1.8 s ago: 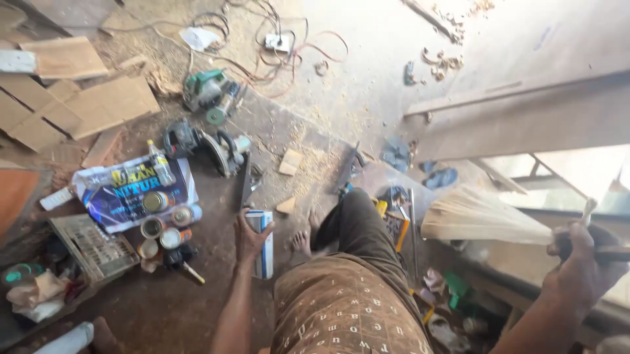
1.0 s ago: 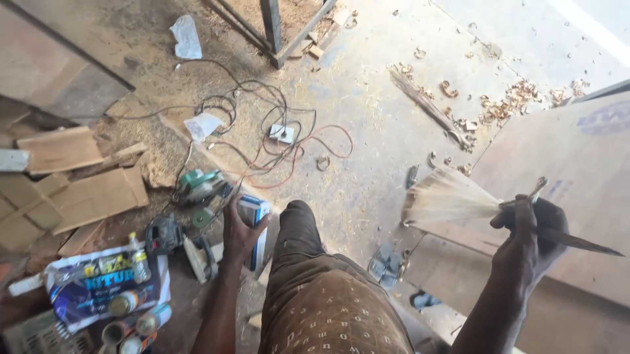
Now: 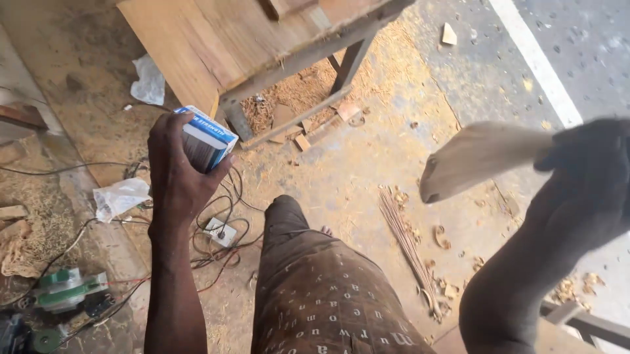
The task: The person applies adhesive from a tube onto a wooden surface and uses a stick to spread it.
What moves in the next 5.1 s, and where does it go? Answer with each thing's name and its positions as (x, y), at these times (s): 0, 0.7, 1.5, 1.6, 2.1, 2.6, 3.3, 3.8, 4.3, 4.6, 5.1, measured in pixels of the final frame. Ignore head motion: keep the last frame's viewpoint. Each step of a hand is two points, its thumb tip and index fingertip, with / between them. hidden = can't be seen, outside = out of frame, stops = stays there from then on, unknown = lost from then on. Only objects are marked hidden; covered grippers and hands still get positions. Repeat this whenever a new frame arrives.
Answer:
blue and white cardboard box: (204, 144) outside outside outside outside outside (209, 12) stops
knotted translucent plastic bag: (477, 157) outside outside outside hidden hidden hidden hidden outside stops
left hand: (229, 158)/(184, 110) (256, 9)/outside outside outside (243, 24)/outside outside outside outside outside outside outside
right hand: (577, 142)/(554, 146) outside unknown

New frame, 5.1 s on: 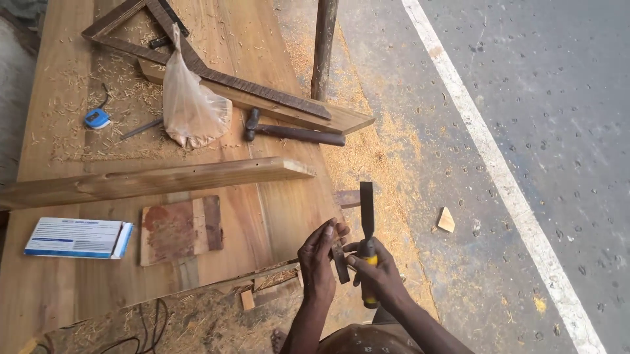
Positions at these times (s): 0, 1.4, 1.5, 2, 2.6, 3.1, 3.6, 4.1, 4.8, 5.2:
chisel with orange and yellow handle: (368, 246) (403, 152) (402, 151) (396, 166) (396, 171) (394, 175) (391, 176) (391, 175) (410, 146) (403, 166)
flat stained spreading stick: (338, 256) (358, 199) (354, 198) (350, 197) (351, 197) (353, 201) (356, 202) (355, 201) (361, 199) (353, 196)
left hand: (330, 230)/(336, 221) (366, 205)/(369, 200) (365, 201)/(368, 198) (365, 195)/(365, 198) (365, 195)/(363, 199) (367, 197)/(365, 201) (370, 196)/(367, 200) (364, 196)/(361, 200) (375, 193)/(375, 198) (363, 201)/(371, 196)
right hand: (351, 258)/(352, 250) (417, 160)/(397, 151) (415, 159)/(394, 153) (407, 168)/(389, 165) (399, 172)/(383, 170) (402, 174)/(385, 173) (400, 175)/(384, 172) (399, 176)/(382, 175) (418, 147)/(399, 145) (411, 167)/(394, 163)

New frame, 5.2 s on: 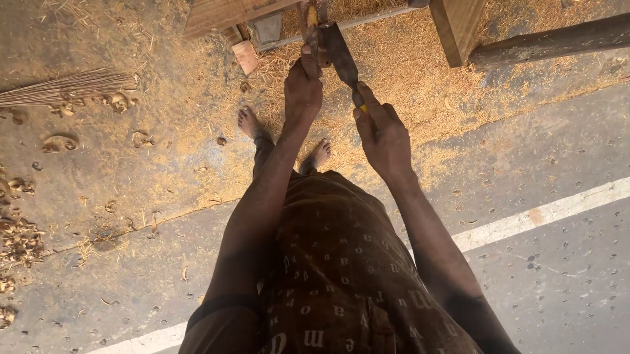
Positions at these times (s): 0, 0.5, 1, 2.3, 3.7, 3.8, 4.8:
chisel with orange and yellow handle: (355, 90) (345, 61) (344, 63) (344, 58) (347, 72) (348, 73) (343, 57)
flat stained spreading stick: (312, 34) (310, 35) (306, 36) (311, 37) (311, 48) stops
left hand: (304, 48)/(319, 74) (310, 59)/(322, 77) (307, 54)/(321, 70) (311, 60)/(323, 74) (301, 61)/(324, 65) (300, 60)/(323, 62) (301, 58)/(320, 68)
right hand: (357, 112)/(363, 82) (346, 90)/(351, 61) (345, 90)/(346, 60) (347, 92)/(348, 63) (350, 96)/(353, 65) (349, 95)/(353, 64) (348, 86)/(350, 57)

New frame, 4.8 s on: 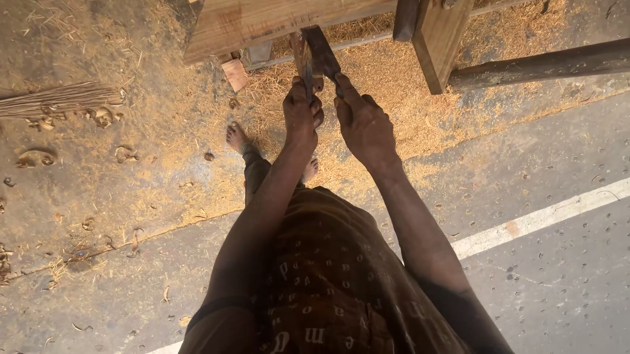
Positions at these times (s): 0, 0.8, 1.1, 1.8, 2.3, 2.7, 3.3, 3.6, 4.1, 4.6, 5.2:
chisel with orange and yellow handle: (337, 83) (356, 104) (344, 104) (342, 103) (351, 86) (384, 119) (202, 139) (141, 119) outside outside outside
flat stained spreading stick: (303, 69) (312, 62) (311, 58) (305, 66) (309, 56) (300, 128) (155, 142) (108, 135) outside outside outside
left hand: (295, 81)/(313, 91) (310, 83)/(299, 68) (312, 80)/(298, 62) (313, 79)/(298, 60) (312, 77)/(301, 59) (306, 145)/(310, 128) (94, 106)/(122, 98) (57, 120)/(64, 117) outside outside outside
right hand: (341, 109)/(343, 82) (358, 126)/(363, 101) (347, 128)/(350, 100) (344, 117)/(346, 89) (349, 107)/(354, 80) (352, 148)/(361, 138) (163, 169)/(179, 153) (117, 152)/(130, 130) outside outside outside

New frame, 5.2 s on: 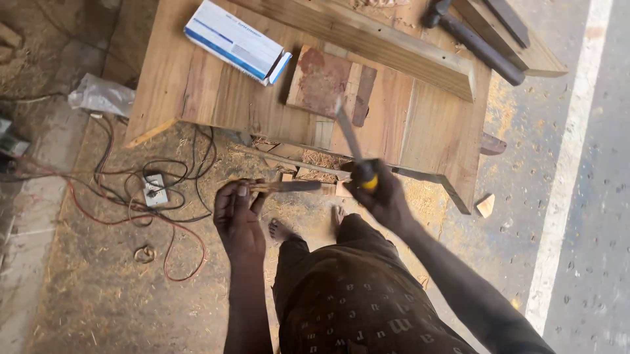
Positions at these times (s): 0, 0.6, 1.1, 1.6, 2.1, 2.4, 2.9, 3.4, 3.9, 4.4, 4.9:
blue and white cardboard box: (236, 42) (236, 42) (236, 42) (236, 42) (236, 42) (236, 42) (239, 50) (208, 25) outside outside (211, 2)
chisel with orange and yellow handle: (360, 162) (444, 24) hidden hidden hidden hidden (437, 42) stops
flat stained spreading stick: (287, 186) (317, 187) (358, 188) (355, 300) (377, 252) (401, 149) (412, 120) stops
adhesive tube with blue band: hidden hidden hidden hidden hidden hidden hidden hidden (260, 30) (311, 61) outside
small blue tube cap: hidden hidden hidden hidden hidden hidden hidden hidden (280, 49) (306, 57) (330, 64)
left hand: (244, 191)/(243, 186) (286, 168)/(287, 164) (351, 176)/(351, 160) (273, 255)/(273, 251) (307, 233)/(312, 224) (278, 149)/(283, 142) (243, 89)/(256, 48) (217, 50)/(253, 3) outside (198, 26)/outside (215, 53)/outside
right hand: (351, 188)/(360, 168) (444, 27)/(440, 24) (366, 197)/(366, 180) (348, 301)/(348, 313) (361, 258)/(376, 247) (397, 161)/(402, 144) (343, 103)/(337, 88) (283, 40)/(274, 37) (288, 30)/(271, 24) (326, 85)/(325, 77) (295, 28)/(297, 9)

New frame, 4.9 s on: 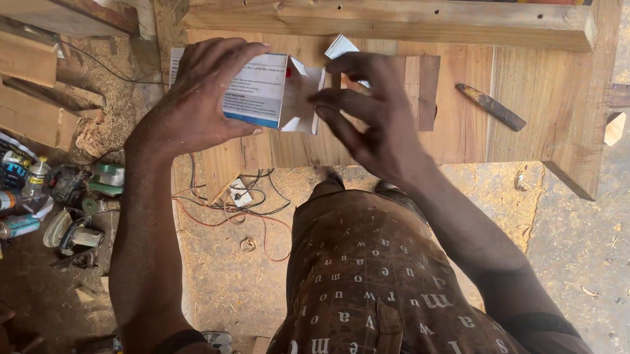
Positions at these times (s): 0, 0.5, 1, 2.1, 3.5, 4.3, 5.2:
blue and white cardboard box: (236, 88) (254, 101) (243, 64) (229, 57) (229, 57) (229, 57) hidden
adhesive tube with blue band: (346, 54) (346, 54) (346, 54) (383, 105) (399, 178) (384, 136) (373, 121)
grey adhesive tube with red band: (288, 71) (328, 89) (368, 107) (288, 87) stops
small blue tube cap: (374, 96) (402, 92) (402, 92) hidden hidden (370, 113) hidden
left hand: (255, 142)/(258, 47) (272, 148)/(284, 69) (258, 95)/(265, 36) (382, 123)/(382, 91) (389, 158)/(371, 169) (357, 101)/(360, 117) (401, 135)/(412, 137)
right hand: (328, 108)/(325, 92) (310, 107)/(311, 85) (420, 128)/(426, 117) (434, 107)/(428, 95) (398, 192)/(393, 188) (404, 146)/(410, 147) (411, 131)/(407, 133)

